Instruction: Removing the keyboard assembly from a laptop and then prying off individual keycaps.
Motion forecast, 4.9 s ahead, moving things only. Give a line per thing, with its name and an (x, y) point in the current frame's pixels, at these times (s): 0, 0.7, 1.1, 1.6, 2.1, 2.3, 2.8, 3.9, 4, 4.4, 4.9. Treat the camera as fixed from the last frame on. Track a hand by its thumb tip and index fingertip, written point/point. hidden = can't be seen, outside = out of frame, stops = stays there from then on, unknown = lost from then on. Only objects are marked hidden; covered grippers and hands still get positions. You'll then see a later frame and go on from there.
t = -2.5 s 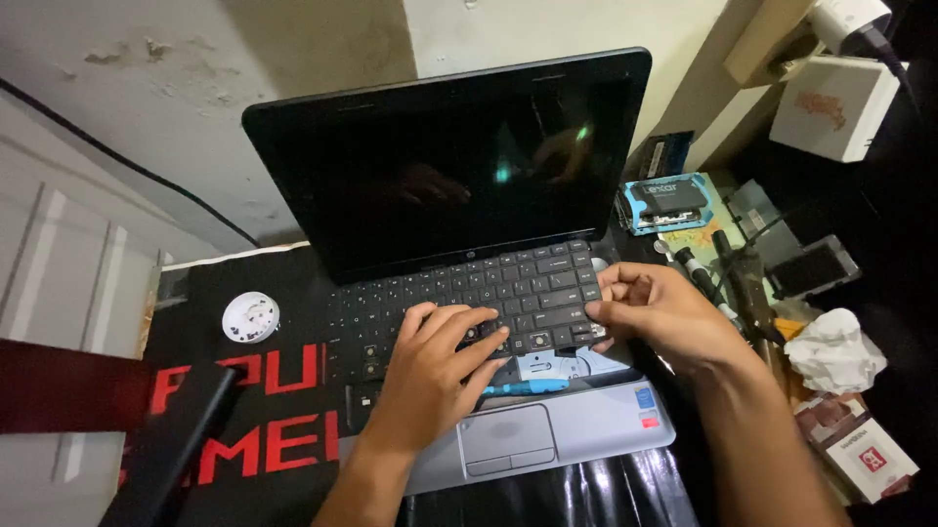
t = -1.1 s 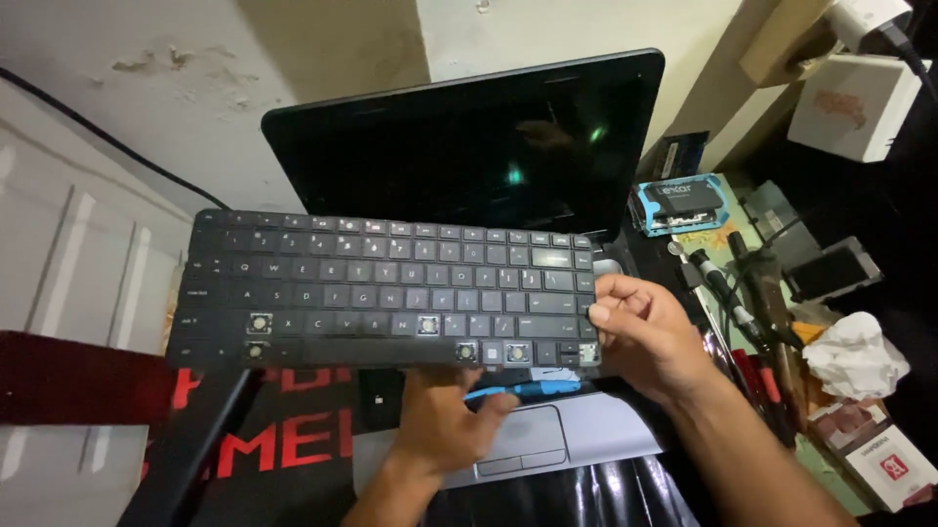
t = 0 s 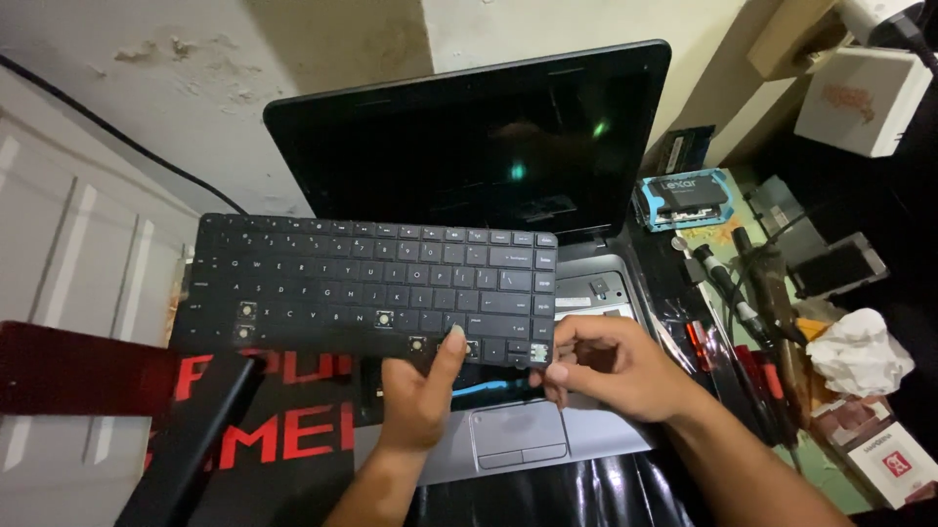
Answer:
black laptop keyboard: (369, 290) (354, 301) (348, 316) (352, 318) (364, 300) (339, 293) (318, 288) (322, 283) (328, 283) (348, 281) (351, 281)
blue toothbrush: (495, 386) (495, 386) (495, 386) (495, 386) (495, 386) (495, 386) (494, 385) (602, 306) (600, 304) (629, 281) (609, 298)
left hand: (461, 340)/(453, 378) (474, 347)/(469, 374) (488, 357)/(489, 364) (492, 358)/(494, 390) (477, 348)/(478, 359) (448, 335)/(443, 322) (430, 322)/(415, 295) (437, 318)/(419, 286) (443, 320)/(425, 286) (461, 332)/(439, 294) (464, 334)/(443, 298)
right hand: (547, 378)/(549, 381) (552, 355)/(558, 368) (564, 358)/(566, 366) (561, 359)/(571, 364) (557, 358)/(572, 371) (551, 350)/(543, 344) (517, 393)/(506, 378) (598, 323)/(591, 295) (597, 317)/(588, 301) (629, 282)/(615, 276) (598, 299)/(591, 299)

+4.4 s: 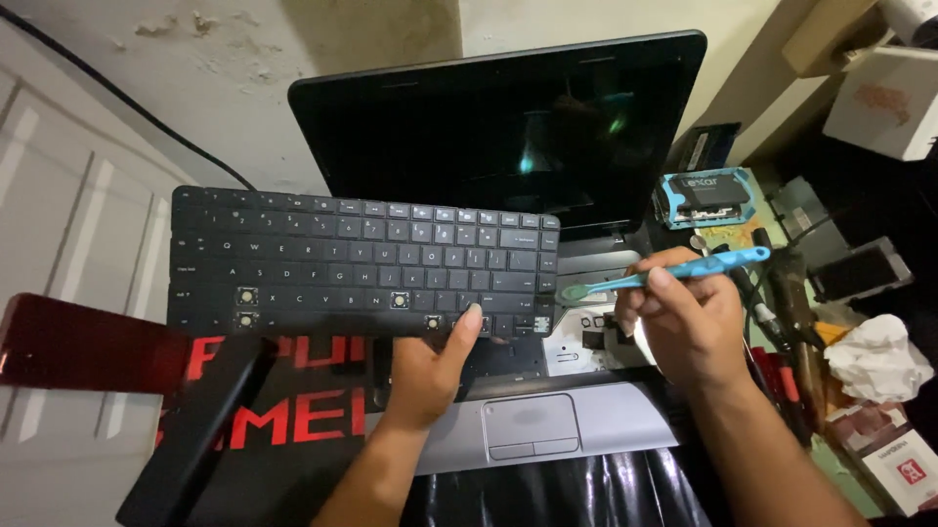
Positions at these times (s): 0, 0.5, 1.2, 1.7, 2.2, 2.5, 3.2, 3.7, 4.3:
blue toothbrush: (665, 274) (645, 291) (644, 294) (635, 293) (627, 292) (630, 291) (659, 280) (624, 290) (624, 293)
right hand: (653, 277)/(638, 271) (621, 293)/(613, 293) (615, 293)/(608, 297) (607, 293)/(603, 298) (598, 294)/(595, 297) (602, 291)/(598, 294) (633, 277)/(627, 281) (604, 286)/(598, 288) (599, 291)/(594, 295)

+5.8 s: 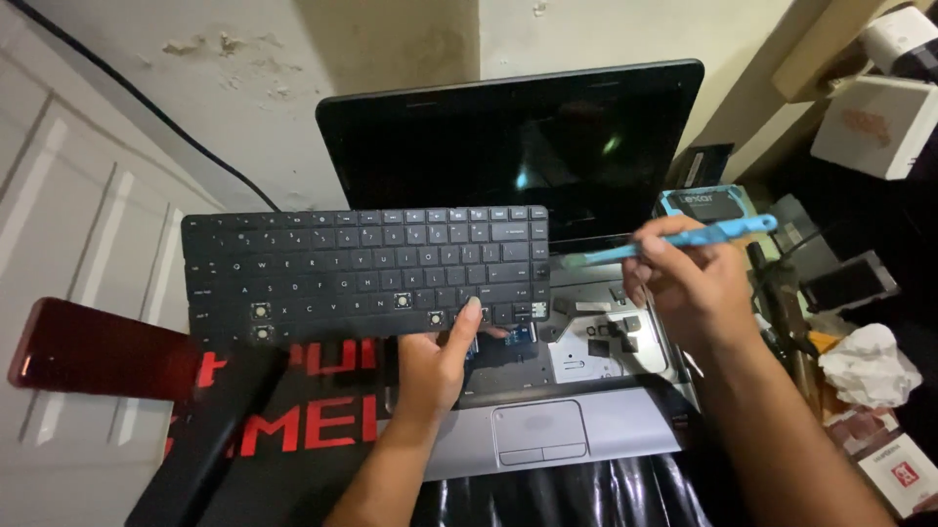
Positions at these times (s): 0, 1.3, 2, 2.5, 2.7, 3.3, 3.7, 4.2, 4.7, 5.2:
blue toothbrush: (670, 243) (621, 285) (623, 284) (628, 289) (618, 282) (620, 284) stops
left hand: (479, 304)/(496, 305) (479, 304)/(493, 324) (478, 304)/(481, 317) (476, 306)/(476, 278) (478, 308)/(478, 284) (479, 306)/(482, 289) stops
right hand: (647, 239)/(639, 236) (596, 294)/(597, 291) (601, 285)/(606, 288) (596, 293)/(603, 295) (598, 284)/(603, 287) (593, 285)/(602, 291) (601, 286)/(613, 291) (596, 289)/(608, 292) (596, 287)/(605, 294) (603, 286)/(610, 291)

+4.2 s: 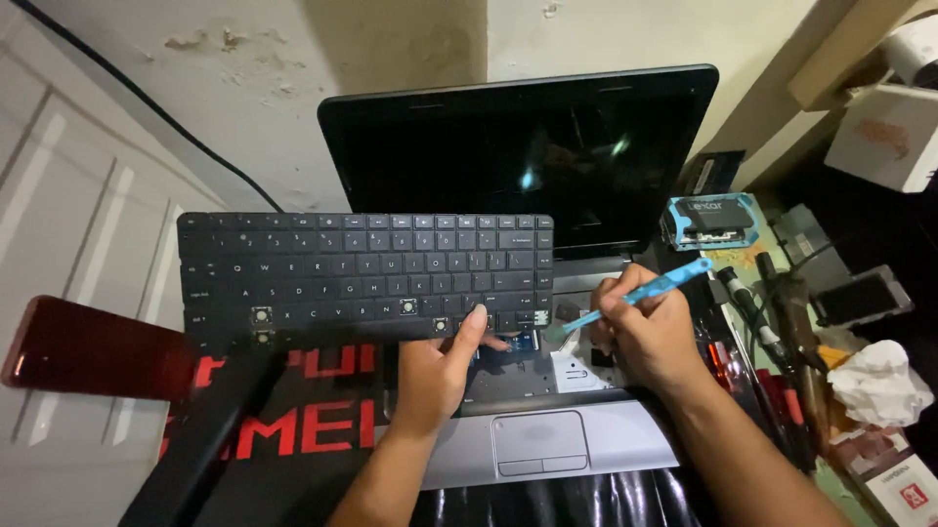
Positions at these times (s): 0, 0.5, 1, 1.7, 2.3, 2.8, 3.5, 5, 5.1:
blue toothbrush: (630, 299) (626, 298) (631, 298) (632, 304) (623, 311) (656, 301) (655, 314) (645, 319) (642, 311)
left hand: (480, 315)/(484, 297) (480, 315)/(484, 294) (483, 317)/(488, 297) (479, 317)/(472, 283) (471, 316)/(468, 286) (471, 315)/(474, 294) (474, 318)/(470, 290) (467, 319)/(469, 299) (470, 315)/(467, 291)
right hand: (600, 299)/(613, 302) (601, 297)/(610, 303) (608, 295)/(615, 301) (599, 306)/(613, 310) (594, 314)/(605, 313) (622, 295)/(633, 297) (616, 304)/(630, 310) (615, 313)/(630, 323) (617, 301)/(629, 311)

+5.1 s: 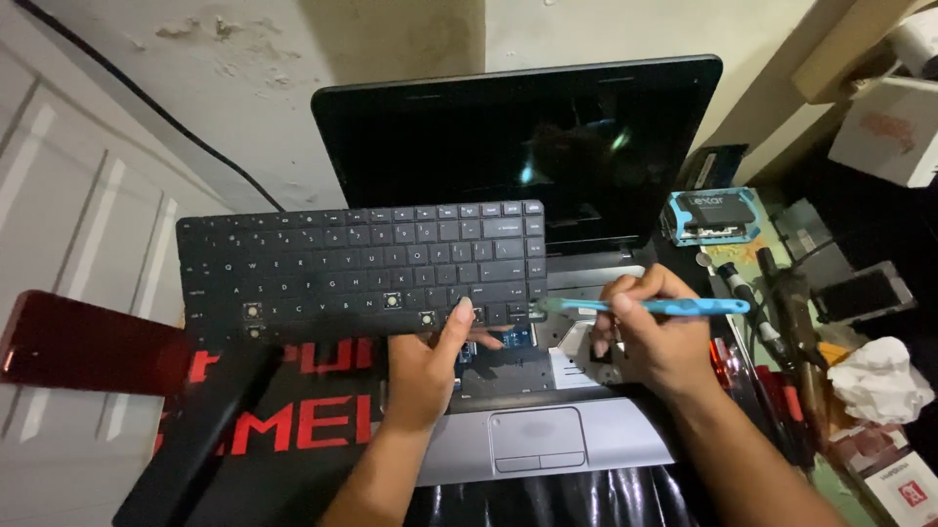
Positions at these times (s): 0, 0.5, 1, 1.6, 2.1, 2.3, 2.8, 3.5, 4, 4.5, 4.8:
black laptop keyboard: (363, 271) (366, 271) (359, 271) (341, 287) (356, 281) (352, 282) (342, 290) (346, 289) (336, 287) (345, 287) (347, 283)
blue toothbrush: (642, 306) (645, 321) (667, 306) (599, 362) (612, 370) (609, 389) (601, 378) (627, 380) (626, 366) (601, 371) (606, 363)
left hand: (468, 310)/(465, 285) (466, 311)/(467, 293) (461, 307)/(464, 288) (456, 303)/(457, 310) (454, 303)/(454, 311) (457, 305)/(451, 299) (463, 306)/(458, 298) (469, 306)/(472, 336) (465, 304)/(465, 339) (466, 306)/(468, 331) (458, 303)/(466, 316)
right hand: (617, 296)/(629, 306) (604, 310)/(623, 320) (641, 297)/(650, 307) (564, 355)/(581, 353) (585, 348)/(607, 367) (577, 357)/(597, 379) (564, 356)/(588, 370) (589, 357)/(612, 373) (583, 341)/(603, 353) (561, 356)/(580, 361) (571, 351)/(587, 350)

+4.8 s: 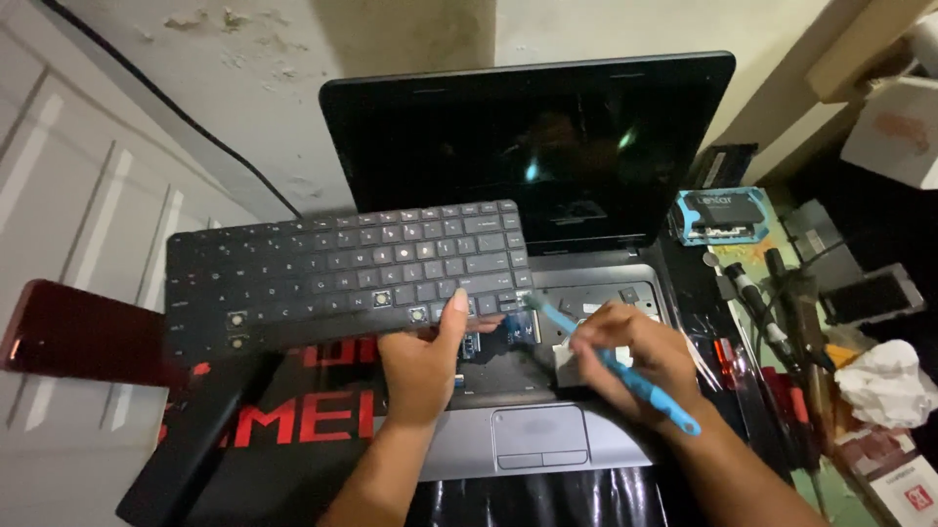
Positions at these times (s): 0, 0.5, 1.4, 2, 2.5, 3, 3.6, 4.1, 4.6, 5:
black laptop keyboard: (349, 280) (341, 283) (362, 277) (367, 276) stops
blue toothbrush: (610, 362) (584, 353) (549, 370) stops
left hand: (461, 300)/(468, 314) (444, 299)/(426, 274) (471, 302)/(496, 327) (477, 304)/(484, 309) (476, 303)/(482, 304) (478, 305)/(493, 319) (478, 304)/(488, 331) (479, 303)/(486, 315) (484, 302)/(493, 308) (490, 285)/(495, 304)
right hand: (574, 349)/(590, 348) (595, 335)/(574, 327) (663, 330)/(661, 322) (651, 349)/(655, 343) (662, 333)/(654, 335) (645, 331)/(641, 324) (648, 337)/(651, 325) (634, 310)/(631, 299) (620, 338)/(620, 328) (613, 348)/(617, 337)

